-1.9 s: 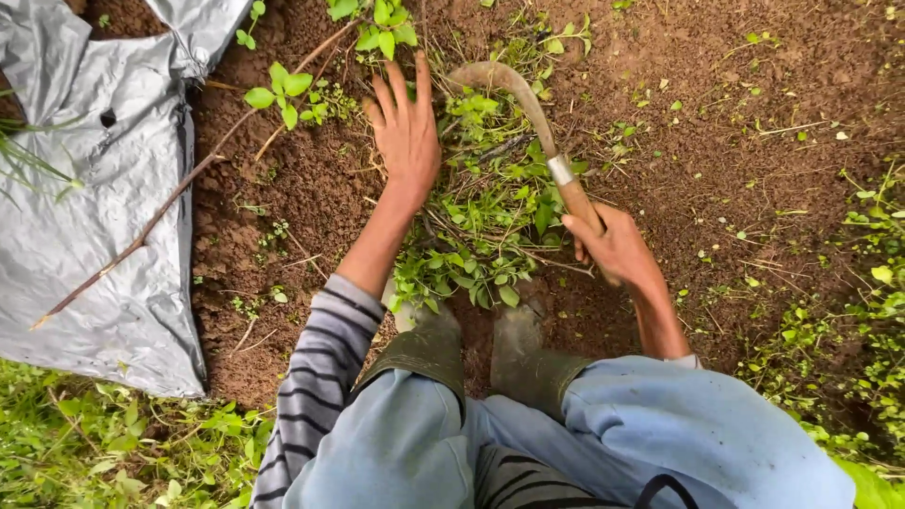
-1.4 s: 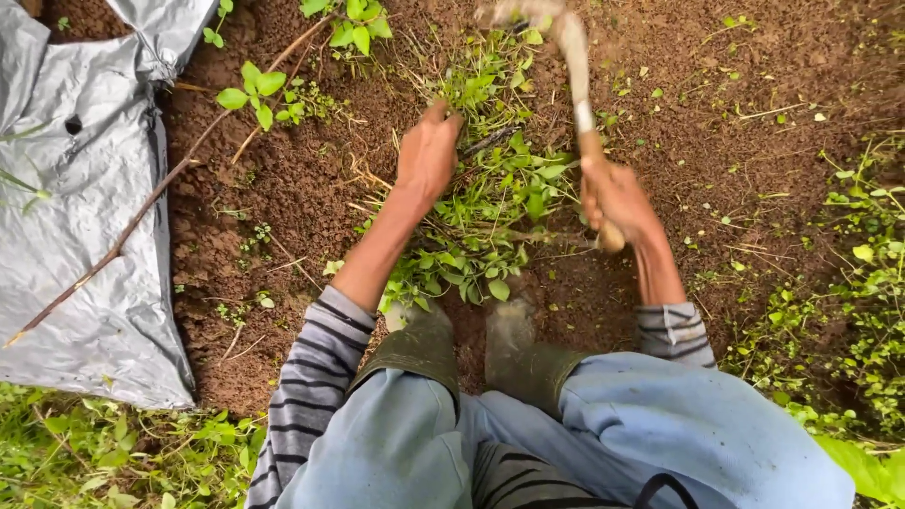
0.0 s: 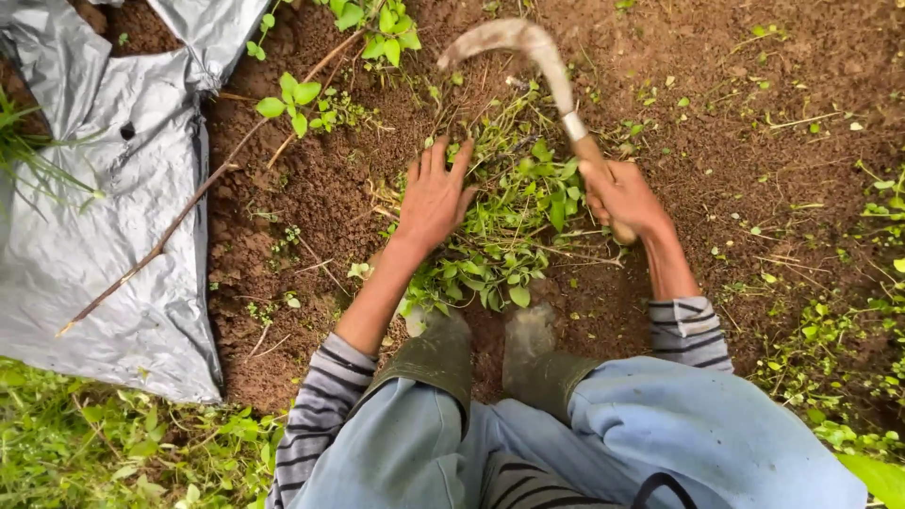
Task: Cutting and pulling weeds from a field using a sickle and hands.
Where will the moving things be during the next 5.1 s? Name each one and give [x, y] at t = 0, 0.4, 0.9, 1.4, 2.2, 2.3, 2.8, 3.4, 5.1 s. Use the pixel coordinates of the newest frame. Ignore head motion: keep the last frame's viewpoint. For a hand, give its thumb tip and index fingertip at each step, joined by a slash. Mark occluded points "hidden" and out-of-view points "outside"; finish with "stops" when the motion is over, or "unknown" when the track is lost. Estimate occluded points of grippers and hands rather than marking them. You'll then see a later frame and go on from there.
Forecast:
sickle with wooden handle: [574, 127] [607, 106] [567, 86] [539, 93] [554, 91] [528, 122] [553, 119] [574, 119] [590, 121]
pile of cut weeds: [502, 205] [475, 216] stops
long thin brown stick: [215, 175] [215, 175] [215, 175] [309, 218] [385, 210] stops
broad-leaved weed sprig: [382, 28] [382, 28] [382, 28] [393, 46] [406, 71] [396, 74] [473, 88] stops
left hand: [471, 187]/[468, 144] [463, 167]/[443, 124] [341, 114]/[297, 77] [339, 168]/[348, 159] [404, 229]/[407, 181] [388, 212]/[382, 162] [337, 118]/[345, 110] [374, 94]/[393, 76] [368, 53]/[383, 13]
right hand: [579, 162]/[586, 196] [597, 145]/[598, 190] [566, 136]/[568, 162] [548, 129]/[536, 173] [553, 131]/[546, 175] [535, 157]/[545, 195] [552, 164]/[548, 187] [568, 162]/[566, 190] [576, 166]/[576, 184]

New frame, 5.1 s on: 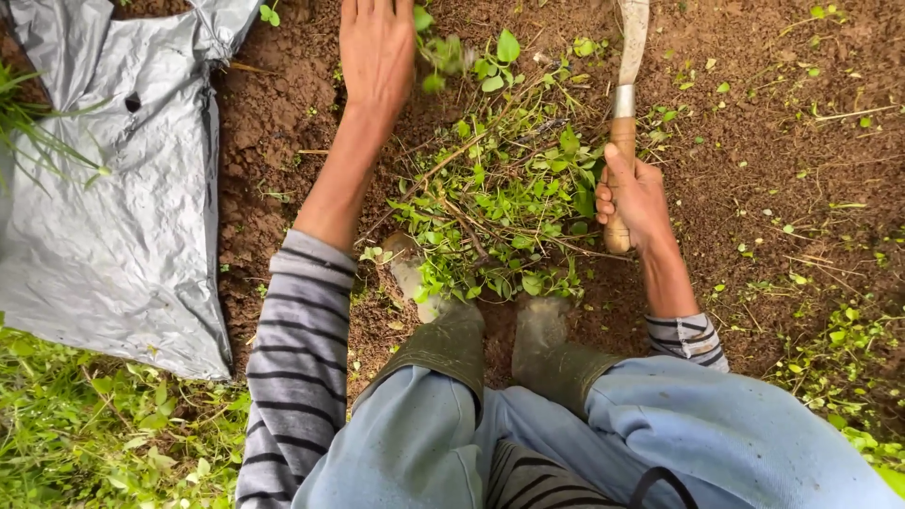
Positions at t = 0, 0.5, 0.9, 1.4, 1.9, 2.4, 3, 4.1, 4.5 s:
sickle with wooden handle: [624, 102] [626, 96] [613, 93] [587, 75] [559, 100] [620, 103] [617, 143] [632, 137] [652, 192]
pile of cut weeds: [502, 201] [502, 201] [502, 201] [502, 201] [496, 199] [527, 190] [523, 176] [508, 188] [517, 153]
long thin brown stick: [410, 192] [410, 192] [410, 192] [410, 192] [410, 192] [410, 192] [410, 192] [410, 192] [389, 192]
broad-leaved weed sprig: [496, 64] [496, 64] [496, 64] [496, 64] [496, 64] [496, 64] [529, 75] hidden hidden
small leafy weed handful: [440, 54] [434, 75] [337, 16] [409, 109] [448, 170] hidden hidden hidden hidden
left hand: [386, 23]/outside [388, 52]/[394, 42] [260, 45]/outside [393, 98]/[402, 96] [424, 187]/[452, 159] [463, 227]/[481, 137] [520, 253]/[540, 177] [481, 227]/[521, 180] [496, 158]/[554, 133]
right hand: [606, 151]/[605, 170] [605, 148]/[607, 168] [594, 142]/[597, 165] [586, 116]/[573, 163] [571, 141]/[575, 192] [614, 157]/[621, 192] [624, 179]/[626, 216] [631, 181]/[629, 218] [657, 243]/[662, 266]

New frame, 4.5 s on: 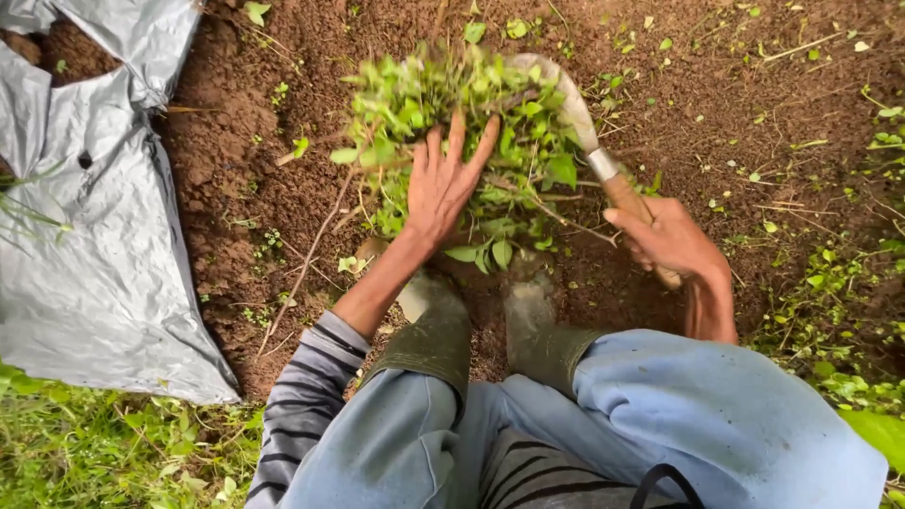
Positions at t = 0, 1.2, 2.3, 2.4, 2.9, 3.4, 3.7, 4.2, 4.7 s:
sickle with wooden handle: [601, 165] outside outside outside outside outside outside outside [806, 4]
pile of cut weeds: [460, 148] [497, 95] [478, 67] [481, 76] [491, 77] stops
long thin brown stick: [337, 206] [376, 97] [394, 45] stops
left hand: [447, 156]/[491, 124] [566, 73]/[571, 73] [599, 70]/[582, 64] [601, 80]/[585, 71] [605, 46]/outside [586, 63]/outside stops
right hand: [614, 215]/[623, 238] [825, 74]/[790, 91] outside/[748, 6] outside [698, 26]/[687, 32] [756, 12]/[742, 17] [753, 29]/[737, 40] [740, 30]/[725, 40] [698, 48]/[689, 52]

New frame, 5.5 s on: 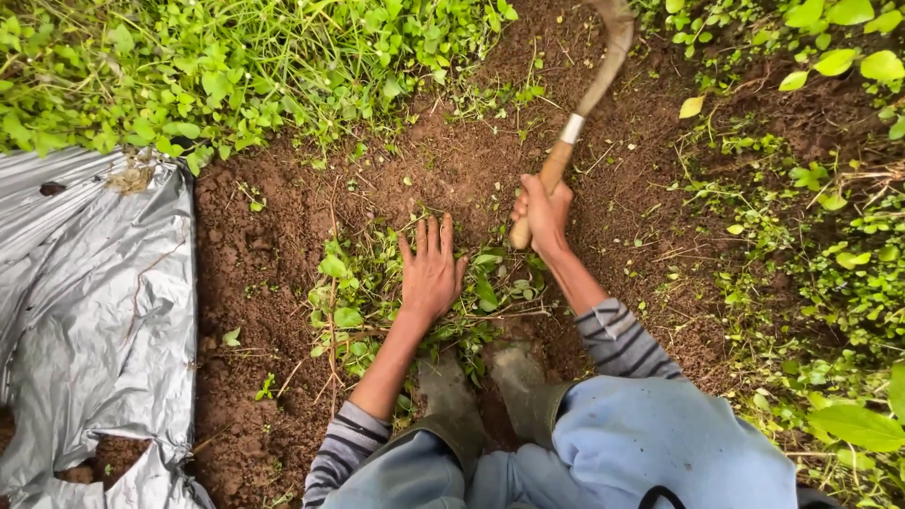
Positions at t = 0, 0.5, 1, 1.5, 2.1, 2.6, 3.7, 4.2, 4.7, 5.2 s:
sickle with wooden handle: [571, 129] [521, 166] [546, 159] [562, 128] [500, 184] [548, 100] [550, 128] [591, 115] [570, 87] [578, 129]
clump of thin grassy weeds: [488, 99] [463, 90] [472, 108] [472, 108] [446, 120] [459, 110] stops
right hand: [523, 189]/[520, 194] [507, 217]/[505, 227] [512, 214]/[509, 220] [515, 178]/[514, 183] [492, 233]/[491, 244] [542, 148]/[525, 166] [534, 166]/[520, 182] [558, 146]/[546, 159] [550, 129]/[538, 149] [554, 161]/[547, 179]

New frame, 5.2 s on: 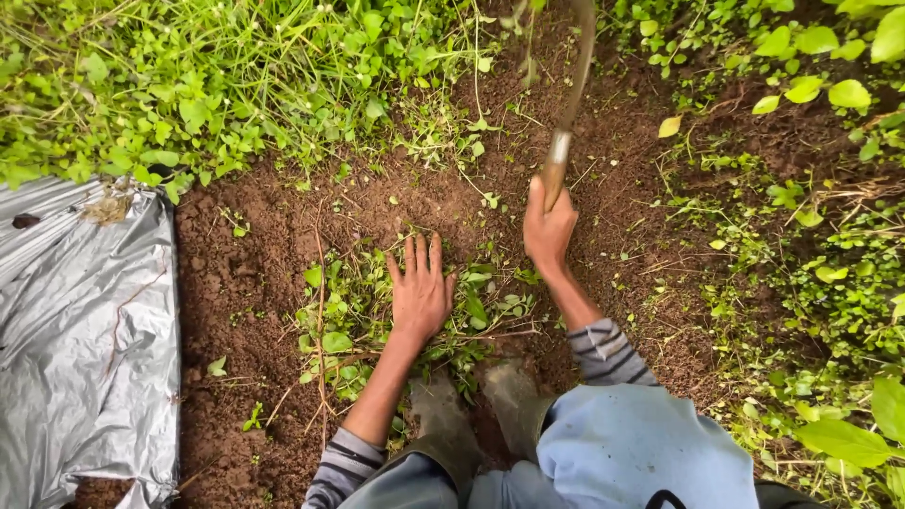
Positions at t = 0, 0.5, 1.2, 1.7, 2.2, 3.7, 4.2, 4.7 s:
sickle with wooden handle: [559, 147] [575, 106] [571, 99] [573, 125] [569, 94] [527, 123] [509, 168] [538, 129]
right hand: [536, 180]/[530, 197] [545, 153]/[538, 170] [547, 144]/[540, 161] [545, 159]/[539, 178] [535, 142]/[520, 162] [512, 169]/[497, 195] [508, 192]/[494, 228] [519, 166]/[500, 200]

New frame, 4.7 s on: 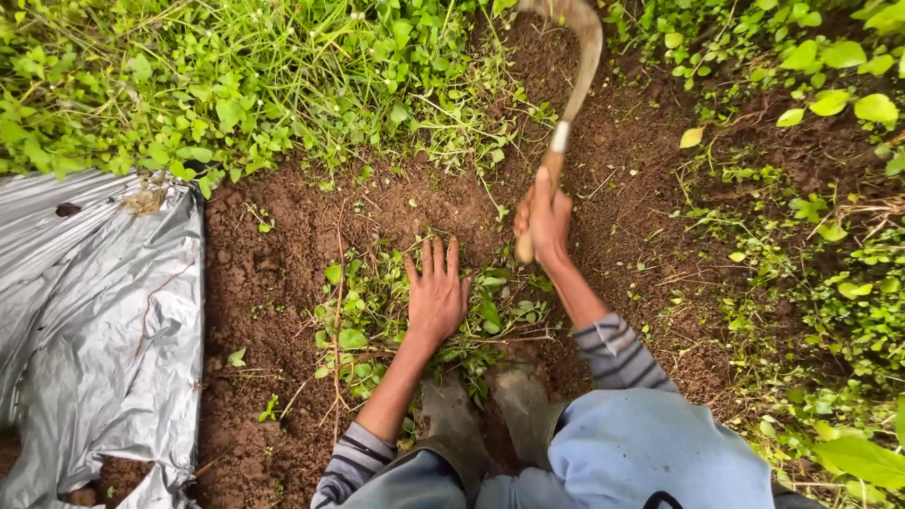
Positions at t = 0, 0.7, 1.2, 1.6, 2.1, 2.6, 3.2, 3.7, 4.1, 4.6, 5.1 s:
sickle with wooden handle: [560, 137] [543, 149] [536, 116] [541, 148] [497, 219] [481, 241] [484, 198] [511, 144] [523, 117] [469, 137] [458, 170]
clump of thin grassy weeds: [464, 133] [464, 133] [464, 133] [464, 133] [431, 167] [395, 199] stops
right hand: [540, 173]/[520, 206] [530, 183]/[513, 211] [527, 156]/[509, 190] [532, 186]/[515, 219] [514, 235]/[509, 280] [499, 268]/[507, 297] [493, 237]/[495, 251] [492, 215]/[490, 208] [492, 189]/[492, 188] [482, 208]/[482, 203] [478, 226]/[480, 223]

